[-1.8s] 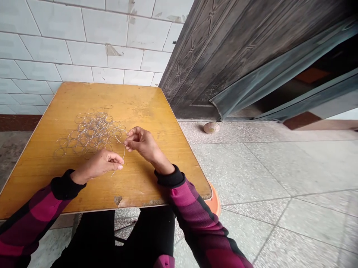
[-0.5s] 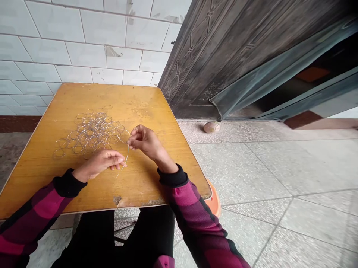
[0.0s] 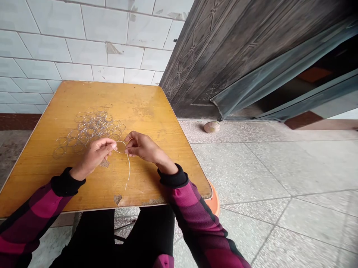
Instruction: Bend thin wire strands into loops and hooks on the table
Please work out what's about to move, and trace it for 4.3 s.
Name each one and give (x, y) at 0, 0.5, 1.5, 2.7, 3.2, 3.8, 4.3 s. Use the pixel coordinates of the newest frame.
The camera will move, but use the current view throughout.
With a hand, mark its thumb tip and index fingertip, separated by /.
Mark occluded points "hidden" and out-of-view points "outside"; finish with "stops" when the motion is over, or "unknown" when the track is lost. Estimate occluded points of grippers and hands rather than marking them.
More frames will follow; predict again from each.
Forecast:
thin silver wire strand: (125, 151) (123, 150) (119, 150) (122, 146) (135, 142) (134, 147) (127, 147)
left hand: (117, 145)/(117, 147) (113, 142)/(114, 138) (117, 154)/(123, 135) (120, 154)/(118, 132) (126, 166)/(127, 169) (121, 152)/(120, 154) (118, 146)/(115, 153)
right hand: (125, 152)/(127, 142) (121, 149)/(128, 139) (119, 149)/(123, 141) (122, 146)/(127, 139) (137, 141)/(140, 132) (135, 147)/(135, 137) (127, 144)/(128, 140)

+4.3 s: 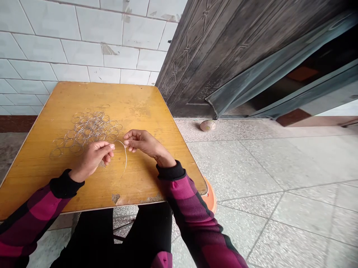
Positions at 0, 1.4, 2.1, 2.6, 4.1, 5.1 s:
thin silver wire strand: (124, 147) (116, 143) (114, 144) (114, 143) (123, 138) (148, 140)
left hand: (115, 146)/(112, 153) (101, 138)/(102, 141) (103, 138)/(103, 142) (104, 139)/(105, 142) (125, 158)/(124, 164) (125, 164)/(125, 168)
right hand: (123, 144)/(125, 140) (115, 145)/(119, 149) (115, 147)/(116, 149) (114, 145)/(117, 149) (124, 135)/(126, 139) (148, 138)/(151, 142)

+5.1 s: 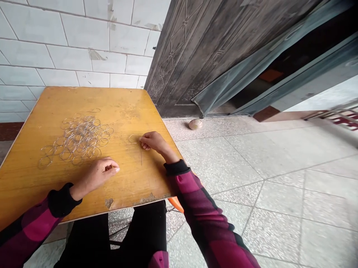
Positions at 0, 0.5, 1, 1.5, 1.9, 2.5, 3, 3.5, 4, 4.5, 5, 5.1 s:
thin silver wire strand: (139, 142) (140, 143) (140, 148) (139, 150) (139, 151) (139, 136) stops
thin silver wire strand: hidden hidden hidden hidden hidden hidden hidden hidden (96, 140) (112, 147) stops
left hand: (117, 168)/(118, 172) (133, 151)/(136, 139) (139, 151)/(139, 138) (141, 150)/(138, 138) (143, 150)/(138, 136) (126, 140)/(124, 132) (89, 135)/(89, 131) (95, 143)/(96, 139) (94, 149)/(97, 140) (93, 149)/(95, 138) (99, 147)/(104, 142) (100, 146)/(105, 143)
right hand: (139, 140)/(142, 144) (147, 158)/(142, 149) (143, 165)/(139, 151) (140, 168)/(138, 154) (140, 168)/(138, 154) (143, 164)/(139, 152) (139, 161)/(134, 152) (136, 151)/(131, 144) (97, 145)/(100, 146) (123, 140)/(122, 142) (122, 142)/(120, 145) (122, 143)/(120, 145)

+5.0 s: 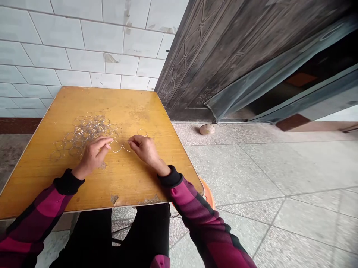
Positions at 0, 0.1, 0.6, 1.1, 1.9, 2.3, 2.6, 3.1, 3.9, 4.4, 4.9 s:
thin silver wire strand: (119, 148) (120, 149) (119, 147) (115, 151) (116, 153) (116, 160) (116, 162) (114, 149) (109, 152) (108, 148) (116, 153)
left hand: (108, 144)/(114, 140) (110, 144)/(114, 142) (115, 146)/(112, 142) (114, 144)/(114, 147) (117, 149)/(118, 145) (116, 155)/(115, 156) (117, 158)/(115, 162) (113, 146)/(112, 150) (103, 139)/(102, 141) (98, 136)/(98, 139) (115, 149)/(116, 154)
right hand: (130, 142)/(129, 144) (130, 142)/(128, 145) (124, 144)/(125, 146) (120, 149)/(120, 151) (117, 155)/(115, 157) (116, 166)/(115, 170) (117, 169)/(116, 173) (118, 158)/(116, 152) (114, 161)/(116, 169) (115, 191)/(119, 196) (115, 156)/(117, 160)

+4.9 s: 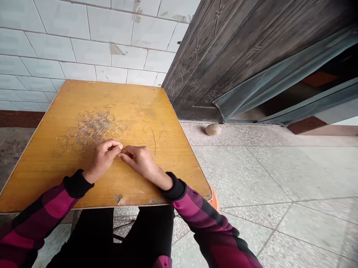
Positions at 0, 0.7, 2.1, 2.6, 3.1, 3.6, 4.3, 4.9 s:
thin silver wire strand: (121, 151) (121, 157) (128, 145) (130, 150) (130, 156) (128, 149) (130, 150) (128, 155)
right hand: (120, 154)/(122, 158) (117, 153)/(120, 160) (126, 146)/(129, 149) (128, 144)/(131, 148) (130, 143)/(132, 147) (127, 150)/(127, 149) (127, 148)/(130, 152) (125, 151)/(129, 158)

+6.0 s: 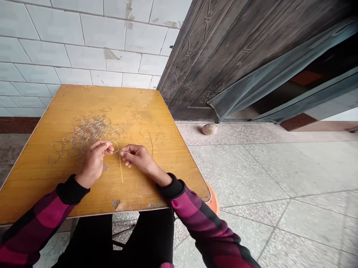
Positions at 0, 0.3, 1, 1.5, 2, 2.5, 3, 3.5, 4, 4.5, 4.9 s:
thin silver wire strand: (119, 152) (122, 152) (163, 138) (164, 137) (160, 137) stops
thin silver wire strand: hidden hidden hidden hidden hidden (106, 133) (107, 130) (116, 132) (114, 139) (104, 140) (119, 146)
left hand: (111, 143)/(110, 146) (112, 144)/(112, 146) (115, 145)/(115, 143) (117, 147)/(117, 147) (102, 138)/(102, 137) (108, 150)/(109, 144) (105, 149)/(104, 141) (104, 146)/(105, 137) (98, 142)/(107, 135) (95, 142)/(105, 143) (106, 142)/(110, 146)
right hand: (119, 153)/(121, 155) (119, 151)/(124, 155) (163, 135)/(164, 138) (163, 134)/(165, 138) (153, 139)/(152, 142) (111, 133)/(107, 131) (110, 129)/(109, 131) (120, 125)/(121, 129) (116, 136)/(120, 138) (109, 132)/(111, 135) (128, 142)/(129, 144)

